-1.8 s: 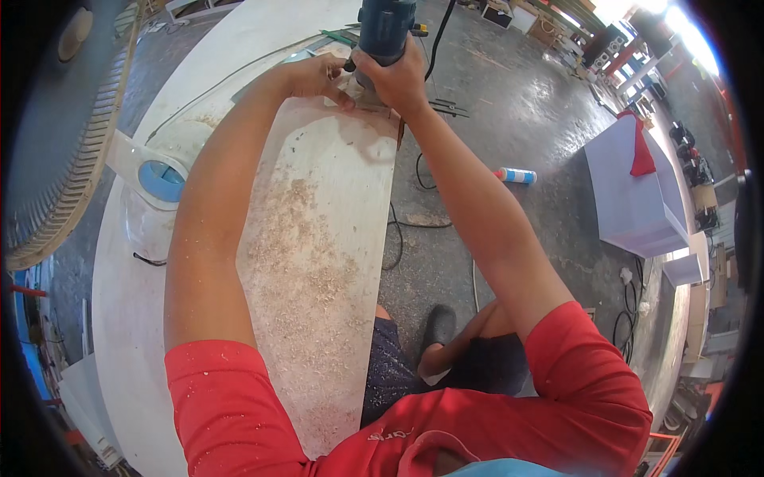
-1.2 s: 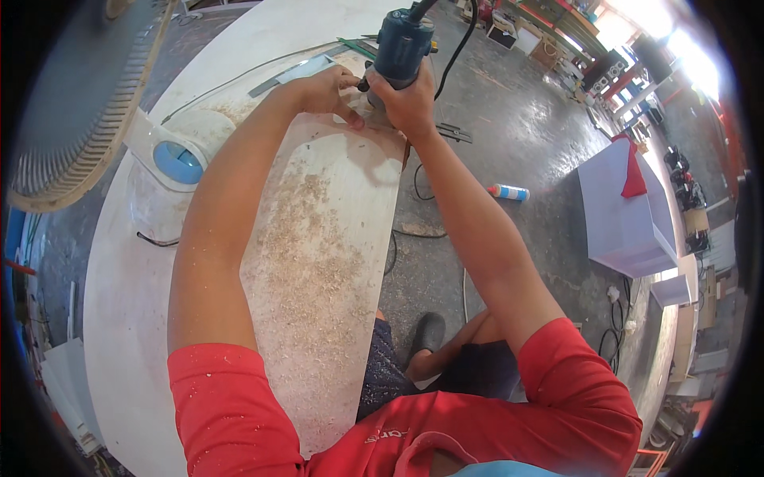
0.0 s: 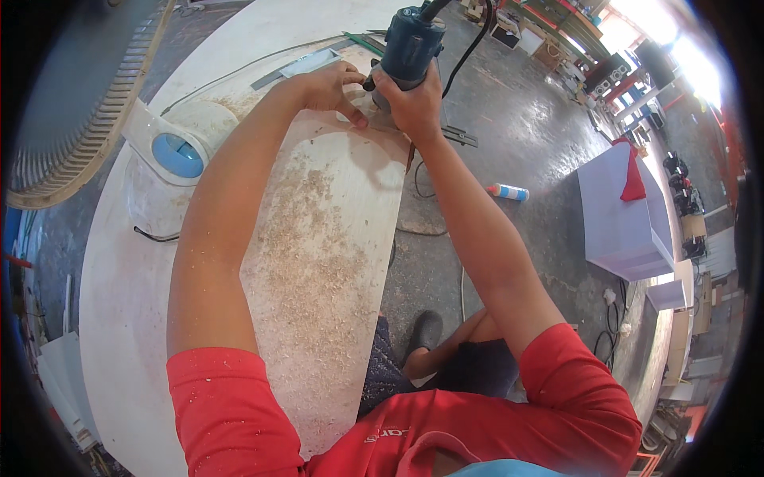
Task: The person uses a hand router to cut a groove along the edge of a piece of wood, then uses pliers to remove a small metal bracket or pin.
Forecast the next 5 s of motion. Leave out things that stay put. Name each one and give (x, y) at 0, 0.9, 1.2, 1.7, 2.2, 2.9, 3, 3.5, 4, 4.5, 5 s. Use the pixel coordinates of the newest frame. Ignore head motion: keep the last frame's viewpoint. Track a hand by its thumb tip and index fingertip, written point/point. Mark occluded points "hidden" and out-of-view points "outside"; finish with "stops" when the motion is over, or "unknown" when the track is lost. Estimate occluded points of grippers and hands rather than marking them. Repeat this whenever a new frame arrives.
blue hand router with edge guide: (403, 62) (404, 63) (404, 63) (404, 53) (404, 45) (392, 61) (391, 64) (399, 63) (400, 64) (403, 52) (401, 55)
left hand: (360, 127)/(360, 81) (358, 129)/(361, 80) (358, 129)/(361, 82) (365, 111)/(357, 78) (370, 99)/(354, 83) (354, 123)/(359, 79) (351, 128)/(358, 80) (355, 127)/(361, 83) (356, 131)/(362, 84) (370, 111)/(363, 78) (367, 117)/(360, 85)
right hand: (375, 73)/(403, 55) (375, 74)/(402, 57) (376, 75)/(403, 59) (380, 63)/(406, 47) (380, 51)/(407, 35) (369, 72)/(398, 57) (367, 75)/(396, 59) (372, 76)/(400, 59) (372, 76)/(400, 61) (380, 58)/(407, 43) (376, 65)/(407, 48)

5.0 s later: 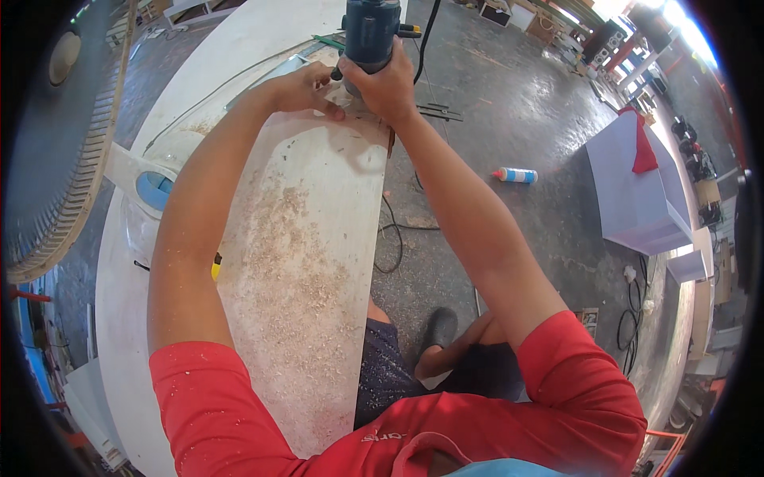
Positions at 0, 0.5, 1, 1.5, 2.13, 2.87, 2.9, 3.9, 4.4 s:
left hand: (344, 120)/(336, 87) (333, 134)/(334, 88) (334, 138)/(335, 87) (334, 137)/(336, 88) (336, 128)/(338, 81) (341, 124)/(337, 82) (338, 127)/(335, 83) (333, 138)/(335, 91) (338, 126)/(337, 81)
right hand: (342, 65)/(374, 42) (332, 79)/(364, 55) (336, 79)/(364, 56) (336, 79)/(364, 57) (338, 72)/(368, 47) (339, 68)/(369, 44) (336, 71)/(367, 47) (333, 82)/(365, 57) (340, 70)/(368, 46)

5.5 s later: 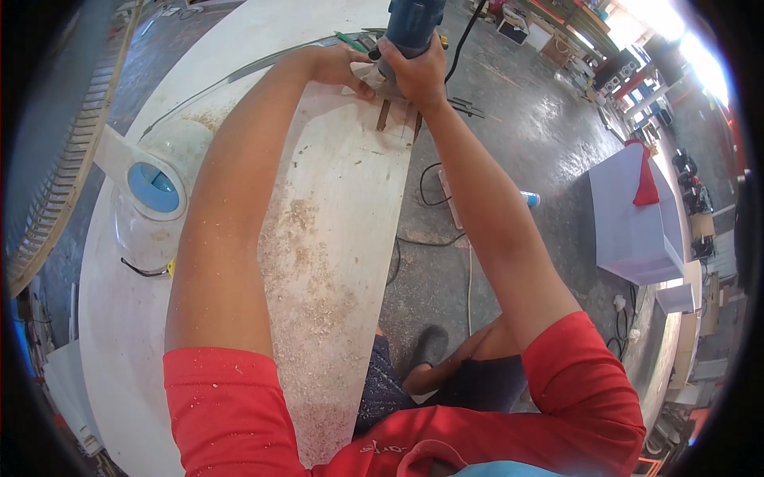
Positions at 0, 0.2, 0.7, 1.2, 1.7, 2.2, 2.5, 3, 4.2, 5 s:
blue hand router with edge guide: (406, 41) (405, 37) (410, 28) (465, 51) (509, 179) (516, 185) (519, 180) (556, 186) (555, 194) (494, 159)
left hand: (369, 102)/(370, 62) (367, 102)/(369, 61) (370, 53)/(360, 56) (352, 47)/(353, 55) (451, 73)/(455, 47) (548, 171)/(557, 137) (548, 170)/(559, 128) (449, 137)/(445, 116) (461, 182)/(433, 175) (381, 116)/(375, 100)
right hand: (378, 45)/(408, 30) (377, 44)/(406, 29) (392, 22)/(405, 28) (454, 42)/(454, 47) (491, 186)/(500, 172) (481, 192)/(496, 173) (485, 183)/(499, 166) (563, 174)/(551, 170) (575, 189)/(553, 177) (503, 149)/(486, 147)

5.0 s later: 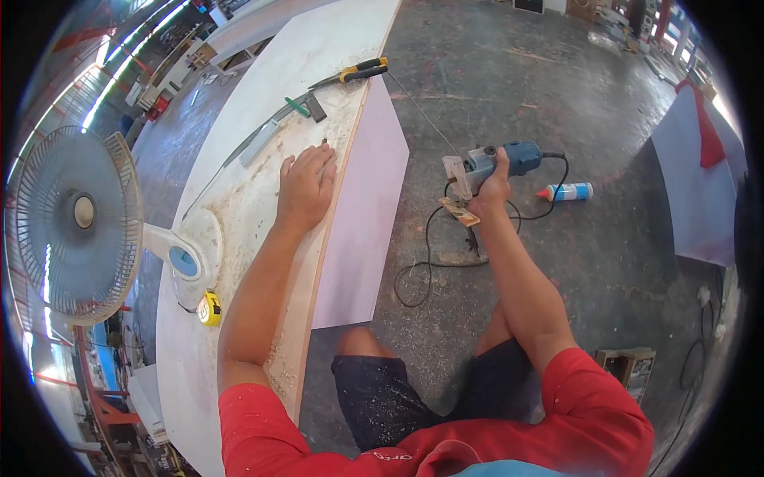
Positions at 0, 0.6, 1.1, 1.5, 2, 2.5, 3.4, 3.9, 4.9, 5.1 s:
blue hand router with edge guide: (497, 163) (506, 186) (516, 184) (520, 175) (506, 174) (507, 174) (391, 116) (352, 96) (320, 96) (326, 92)
left hand: (331, 169)/(330, 153) (328, 163)/(326, 139) (348, 178)/(336, 146) (373, 208)/(368, 156) (383, 205)/(385, 166) (382, 197)/(383, 177) (274, 133)/(289, 151) (262, 136)/(277, 154) (271, 126)/(288, 133) (279, 106)/(293, 109)
right hand: (501, 150)/(487, 152) (509, 176)/(497, 175) (523, 170)/(507, 169) (527, 162)/(509, 161) (510, 160)/(496, 164) (510, 163)/(492, 163) (393, 77)/(375, 114) (327, 81)/(348, 109) (296, 100)/(323, 93) (304, 94)/(331, 92)

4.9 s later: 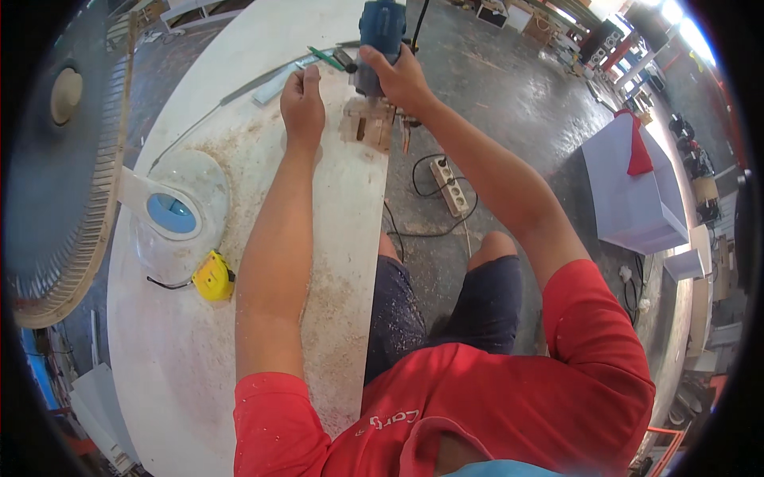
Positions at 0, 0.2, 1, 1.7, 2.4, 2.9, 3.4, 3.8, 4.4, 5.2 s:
blue hand router with edge guide: (378, 54) (382, 52) (375, 57) (377, 54) (379, 54) (382, 53) (373, 60) (377, 71) (377, 49) (374, 50)
yellow and black long-nose pliers: (399, 42) (399, 42) (399, 42) (440, 37) (500, 164) (488, 140) (470, 141) (483, 146) (478, 155) (448, 166)
left hand: (311, 67)/(320, 80) (336, 48)/(334, 57) (398, 53)/(384, 57) (403, 51)/(386, 58) (404, 49)/(384, 56) (404, 49)/(384, 54) (398, 45)/(379, 56) (402, 43)/(391, 54) (402, 46)/(379, 55) (397, 46)/(379, 57)
right hand: (363, 49)/(373, 52) (369, 46)/(376, 53) (422, 51)/(434, 50) (432, 47)/(445, 55) (523, 194)/(519, 183) (514, 170)/(511, 158) (493, 172)/(502, 172) (505, 178)/(507, 166) (481, 187)/(474, 168) (431, 192)/(440, 176)

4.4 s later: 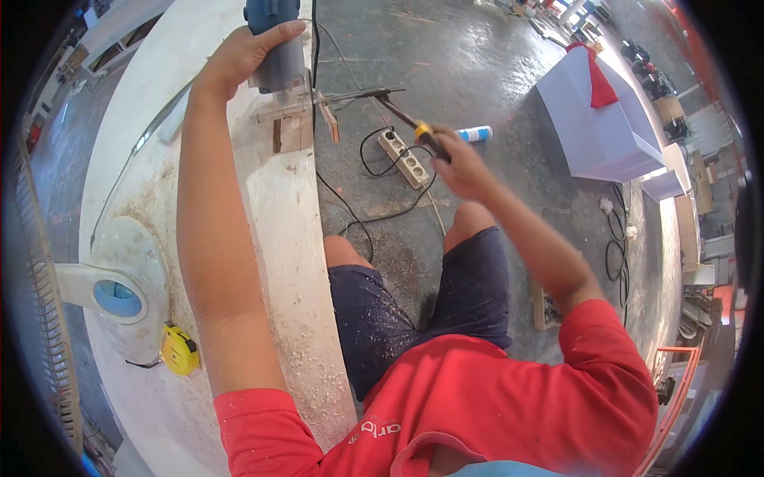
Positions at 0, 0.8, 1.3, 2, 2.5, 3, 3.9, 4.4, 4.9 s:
yellow and black long-nose pliers: (423, 131) (391, 150) (405, 162) (406, 155) (378, 174) (396, 166) (403, 157) (399, 166) (392, 173)
left hand: (302, 26)/(285, 43) (298, 28)/(285, 45) (295, 27)/(279, 44) (290, 29)/(275, 45) (291, 27)/(276, 45) (292, 29)/(275, 45) (289, 24)/(275, 47) (287, 29)/(272, 45) (286, 32)/(272, 48)
right hand: (436, 160)/(424, 141) (381, 178)/(387, 159) (425, 196)/(409, 188) (419, 186)/(413, 188) (385, 214)/(379, 204) (413, 206)/(393, 199) (408, 200)/(402, 188) (397, 206)/(400, 196) (382, 205)/(379, 199)

